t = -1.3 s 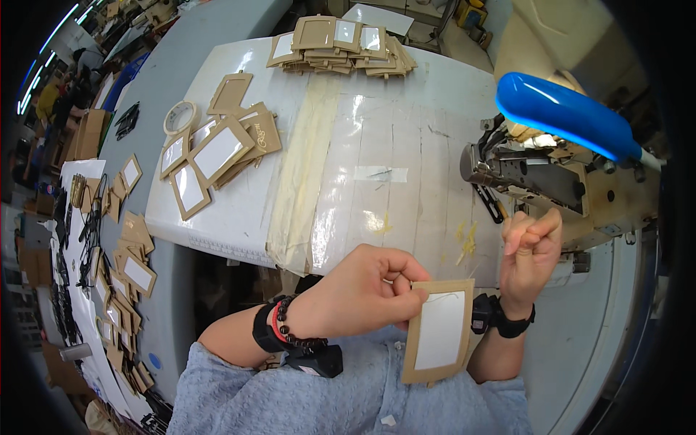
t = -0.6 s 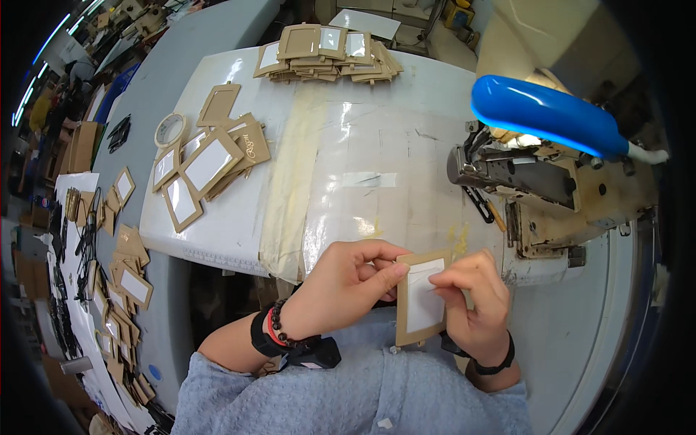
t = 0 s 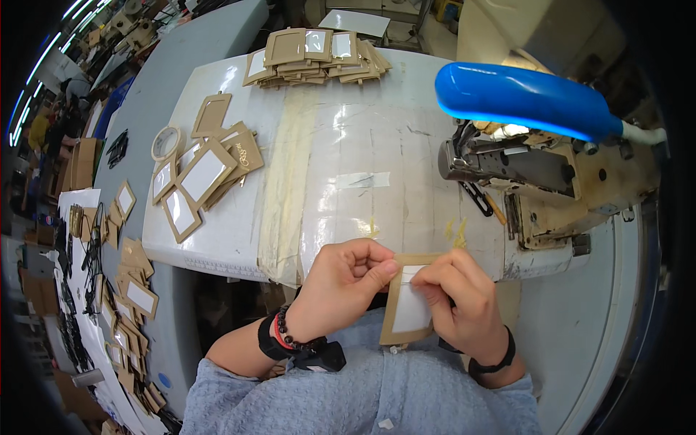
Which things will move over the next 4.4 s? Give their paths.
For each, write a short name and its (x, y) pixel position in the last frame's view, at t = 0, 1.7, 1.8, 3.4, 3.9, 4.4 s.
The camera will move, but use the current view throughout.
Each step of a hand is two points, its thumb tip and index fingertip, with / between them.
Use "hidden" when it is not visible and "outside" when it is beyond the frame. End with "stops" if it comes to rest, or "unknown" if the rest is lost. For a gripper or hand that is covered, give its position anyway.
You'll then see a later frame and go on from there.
tan card holder with clear window: (413, 299) (409, 253) (408, 253) (402, 262) (393, 268) (395, 268)
left hand: (394, 265)/(397, 265) (390, 254)/(393, 237) (389, 253)/(393, 236) (386, 260)/(383, 240) (383, 253)/(379, 250) (384, 251)/(382, 249)
right hand: (424, 286)/(423, 282) (417, 255)/(423, 253) (416, 255)/(422, 254) (407, 247)/(412, 248) (400, 249)/(405, 248) (400, 248)/(403, 248)

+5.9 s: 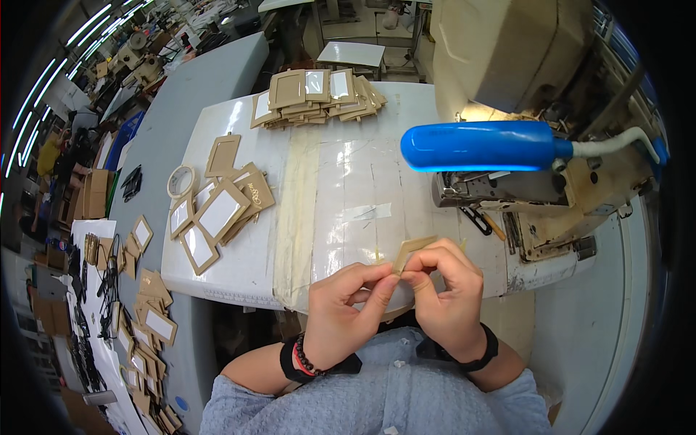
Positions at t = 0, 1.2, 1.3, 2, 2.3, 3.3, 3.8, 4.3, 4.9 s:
tan card holder with clear window: (405, 277) (414, 244) (415, 250) (402, 248) (402, 247) (382, 244) (389, 230) (383, 224) (385, 220)
left hand: (389, 283)/(390, 268) (389, 284)/(385, 251) (386, 286)/(384, 251) (385, 274)/(373, 245) (385, 273)/(373, 244) (355, 270)/(358, 253) (352, 247)/(376, 250) (356, 251)/(378, 248) (364, 255)/(376, 244)
right hand: (406, 268)/(414, 266) (387, 287)/(383, 277) (370, 312)/(361, 302) (346, 380)/(346, 385) (335, 392)/(332, 397) (422, 240)/(421, 243) (414, 284)/(428, 281) (394, 280)/(399, 276) (393, 274)/(399, 269)

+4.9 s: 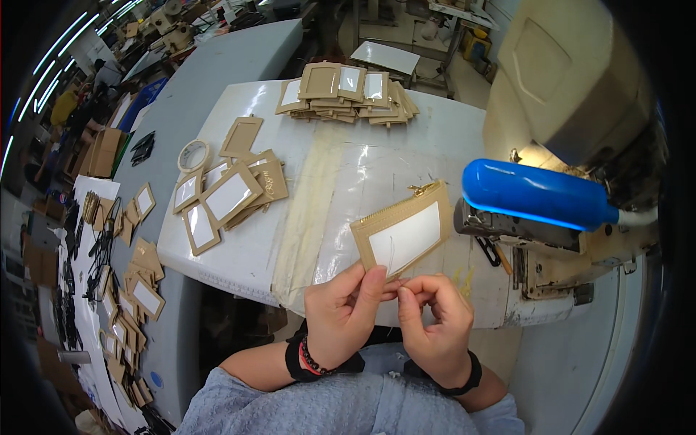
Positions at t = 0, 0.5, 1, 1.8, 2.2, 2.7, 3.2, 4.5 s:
tan card holder with clear window: (403, 236) (408, 239) (419, 249) (437, 259) (425, 251) (419, 256) (407, 280) (390, 304)
left hand: (376, 269)/(388, 258) (372, 274)/(387, 266) (387, 287)/(388, 268) (399, 300)/(396, 268) (400, 298)/(396, 273) (393, 289)/(395, 273) (376, 293)/(386, 295) (386, 307)/(396, 275)
right hand: (401, 292)/(408, 288) (401, 295)/(407, 293) (402, 296)/(410, 294) (405, 294)/(423, 293) (415, 286)/(435, 269) (443, 273)/(445, 269) (449, 268)/(444, 267) (461, 263)/(456, 259)

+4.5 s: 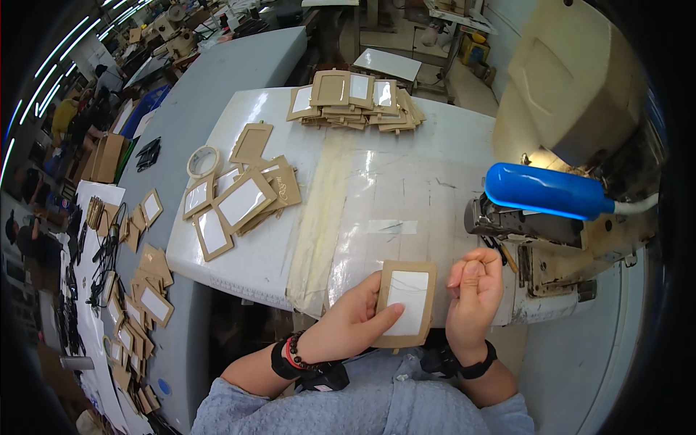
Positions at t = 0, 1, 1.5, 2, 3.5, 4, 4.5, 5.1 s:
tan card holder with clear window: (406, 303) (405, 329) (404, 326) (408, 316) (412, 307) stops
left hand: (403, 306)/(410, 275) (406, 313)/(412, 314) (402, 310)/(409, 308) (405, 305)/(404, 278) (402, 296)/(402, 288) (405, 292)/(403, 292) (412, 296)/(407, 295) (404, 294)/(403, 289)
right hand: (472, 262)/(467, 258) (509, 284)/(508, 284) (505, 289)/(504, 287) (438, 302)/(438, 297) (423, 299)/(428, 297) stops

